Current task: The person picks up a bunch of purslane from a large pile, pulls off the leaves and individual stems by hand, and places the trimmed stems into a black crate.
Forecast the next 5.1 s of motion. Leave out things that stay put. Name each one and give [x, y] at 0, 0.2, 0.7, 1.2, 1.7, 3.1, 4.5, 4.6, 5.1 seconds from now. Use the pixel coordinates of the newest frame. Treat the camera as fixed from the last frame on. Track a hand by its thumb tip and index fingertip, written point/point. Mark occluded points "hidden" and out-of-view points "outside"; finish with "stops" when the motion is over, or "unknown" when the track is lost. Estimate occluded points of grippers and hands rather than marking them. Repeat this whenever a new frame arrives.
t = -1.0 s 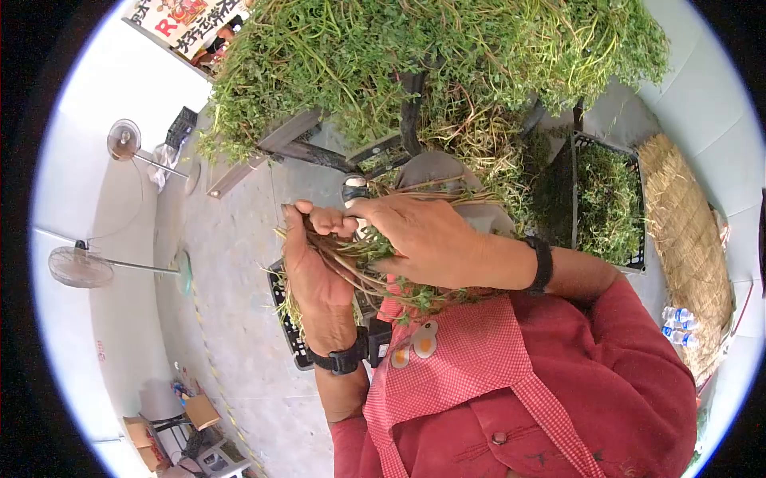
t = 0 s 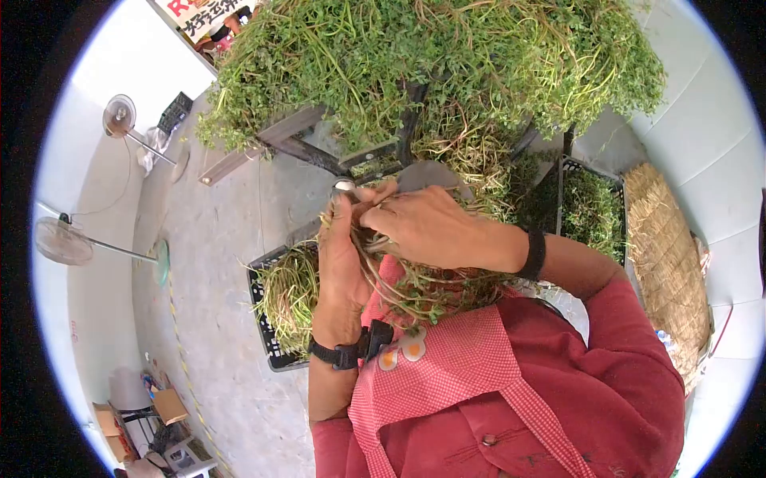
bunch of purslane stems: [405, 281] [413, 279] [433, 269] [398, 260] [368, 258] [378, 262] [380, 299] [381, 298] [374, 284]
left hand: [339, 194]/[373, 191] [355, 195]/[385, 195] [380, 216]/[399, 219] [253, 212]/[279, 205] [253, 212]/[272, 214] [256, 218]/[277, 243] [262, 241]/[291, 273] [261, 242]/[292, 274] [207, 262]/[234, 289]
right hand: [386, 234]/[372, 214] [397, 235]/[382, 213] [489, 143]/[480, 127] [598, 170]/[604, 160] [404, 246]/[384, 208] [369, 187]/[377, 175] [364, 270]/[362, 276] [367, 279]/[373, 284] [437, 159]/[431, 178]

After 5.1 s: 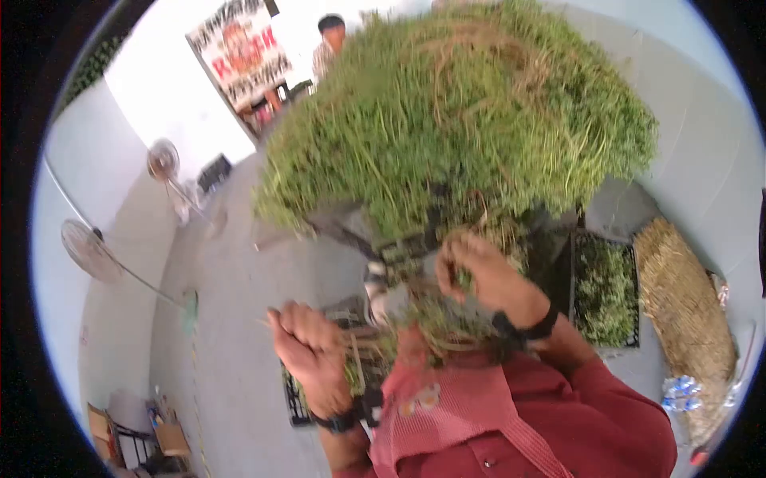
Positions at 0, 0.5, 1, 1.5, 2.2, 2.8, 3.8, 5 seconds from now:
bunch of purslane stems: [401, 339] [380, 329] [372, 334] [395, 340] [393, 340] [399, 339] [403, 331] [376, 322]
left hand: [270, 309]/[291, 331] [272, 310]/[288, 328] [284, 311]/[304, 329] [289, 302]/[302, 323] [306, 300]/[321, 318] [311, 301]/[329, 321] [303, 302]/[322, 324] [282, 313]/[301, 332]
right hand: [448, 247]/[444, 261] [403, 325]/[402, 313] [385, 329]/[388, 316] [394, 316]/[391, 318] [388, 334]/[393, 328] [391, 300]/[401, 294] [399, 295]/[404, 284] [384, 347]/[379, 314]

